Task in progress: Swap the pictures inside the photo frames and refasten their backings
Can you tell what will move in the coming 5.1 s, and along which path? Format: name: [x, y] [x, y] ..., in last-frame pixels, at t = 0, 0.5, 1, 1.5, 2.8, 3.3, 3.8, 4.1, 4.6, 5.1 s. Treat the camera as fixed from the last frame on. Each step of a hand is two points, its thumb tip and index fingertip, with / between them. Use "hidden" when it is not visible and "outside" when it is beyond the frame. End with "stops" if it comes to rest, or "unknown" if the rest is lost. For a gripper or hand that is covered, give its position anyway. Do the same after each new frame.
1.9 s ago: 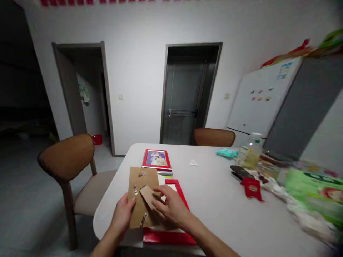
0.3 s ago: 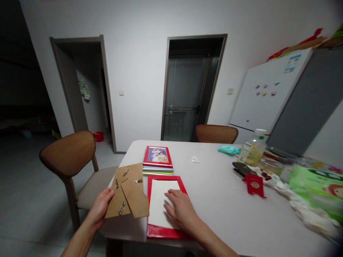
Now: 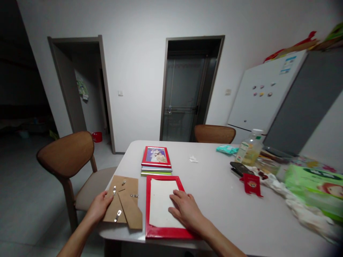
red photo frame: [168, 206] [172, 205] [169, 201] [171, 207] [166, 213] stops
wedding photo with white back: [166, 203] [170, 203] [151, 188] [141, 203] [134, 181] [163, 193] [164, 196] [164, 202] [163, 201] [170, 203]
left hand: [114, 197]/[114, 194] [163, 229]/[160, 210] [149, 198]/[151, 181] [127, 209]/[127, 197] [129, 185]/[131, 177] [151, 195]/[150, 188] [151, 200]/[148, 191] [150, 203]/[149, 190] [150, 197]/[148, 189] [154, 218]/[154, 201]
right hand: [172, 210]/[170, 200] [184, 193]/[181, 183] [179, 186]/[181, 174] [186, 195]/[185, 188] [172, 196]/[168, 187] [176, 184]/[175, 178] [175, 186]/[173, 178] [174, 189]/[170, 180] [173, 188]/[170, 179] [179, 192]/[175, 183]

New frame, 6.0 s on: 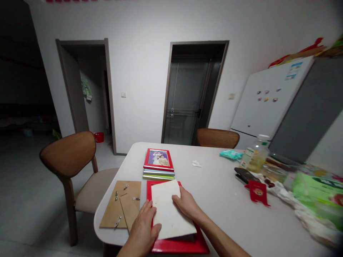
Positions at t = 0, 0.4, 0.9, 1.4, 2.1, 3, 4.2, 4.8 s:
brown cardboard frame backing with stand: [122, 203] [122, 203] [122, 203] [122, 203] [122, 203] [122, 203] [134, 203] [168, 206]
left hand: [157, 225]/[157, 209] [158, 227]/[157, 211] [157, 228]/[158, 215] [157, 228]/[158, 217] [156, 227]/[159, 218] [147, 217]/[148, 202] unknown
right hand: [176, 196]/[172, 186] [175, 196]/[177, 191] [174, 196]/[179, 194] [175, 200]/[177, 190] [176, 200]/[178, 197] [159, 209]/[159, 208] [142, 226]/[140, 207] [187, 227]/[180, 214]

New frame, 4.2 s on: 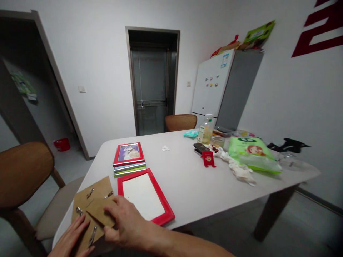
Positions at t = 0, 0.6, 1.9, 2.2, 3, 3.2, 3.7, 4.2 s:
brown cardboard frame backing with stand: [94, 212] [137, 199] [135, 199] stops
right hand: [105, 233]/[102, 214] [154, 211]/[147, 202] [147, 213]/[142, 206] [138, 224]/[136, 226] [140, 227]/[136, 221] [145, 200]/[143, 194] [146, 201]/[145, 197] [128, 200]/[125, 199]

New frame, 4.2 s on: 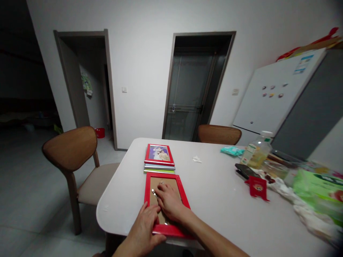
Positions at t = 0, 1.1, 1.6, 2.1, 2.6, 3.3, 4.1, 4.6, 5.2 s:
brown cardboard frame backing with stand: [165, 198] [165, 198] [165, 198] [165, 198] [165, 198] [173, 195] hidden hidden hidden
red photo frame: [166, 201] [166, 201] [166, 201] [166, 201] [166, 201] [173, 197] [154, 193] [205, 194] [210, 190]
wedding photo with white back: hidden hidden hidden hidden hidden hidden [155, 190] [204, 192] [210, 189]
left hand: [163, 243]/[162, 226] [162, 245]/[160, 227] [161, 245]/[161, 225] [162, 246]/[162, 222] [162, 245]/[162, 220] [168, 234]/[164, 222] [148, 192]/[141, 177] [195, 213]/[186, 193] [185, 195]/[179, 180]
right hand: [158, 197]/[154, 194] [153, 194]/[153, 196] [156, 182]/[156, 186] [159, 180]/[160, 183] [161, 176]/[162, 177] [188, 192]/[179, 181] [169, 200]/[165, 190] [216, 184]/[214, 177] [212, 178]/[209, 172]

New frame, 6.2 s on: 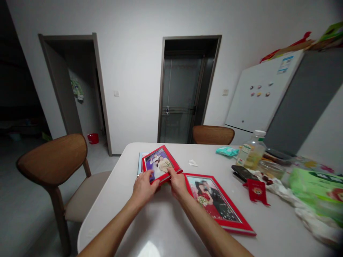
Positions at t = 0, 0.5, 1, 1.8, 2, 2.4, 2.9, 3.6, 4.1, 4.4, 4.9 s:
red photo frame with purple picture: [160, 166] [169, 220] [162, 223] [158, 222] stops
left hand: [158, 180]/[155, 172] [151, 204]/[154, 192] [144, 216]/[141, 196] [140, 227]/[136, 204] [139, 226]/[136, 204] [140, 223]/[138, 205] [139, 225]/[137, 206] [139, 225]/[138, 206] [139, 225]/[139, 208] stops
right hand: [169, 166]/[166, 167] [168, 252]/[155, 229] [153, 251]/[141, 230] [149, 199]/[151, 195] [148, 201]/[146, 196] [142, 219]/[140, 216] [146, 210]/[145, 209] [166, 214]/[157, 215] [171, 214]/[164, 215] [171, 211]/[165, 214] [175, 211]/[168, 212]

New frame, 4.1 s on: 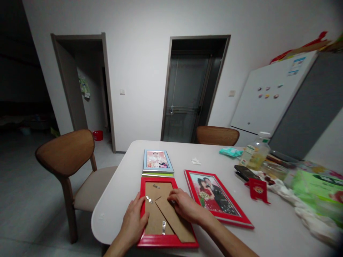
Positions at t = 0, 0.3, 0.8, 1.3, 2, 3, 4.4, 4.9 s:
right hand: [174, 204]/[168, 205] [174, 202]/[169, 204] [178, 202]/[171, 203] [175, 196]/[171, 200] [151, 209]/[151, 206] [149, 203]/[148, 202] [175, 226]/[166, 209] [167, 218]/[160, 218]

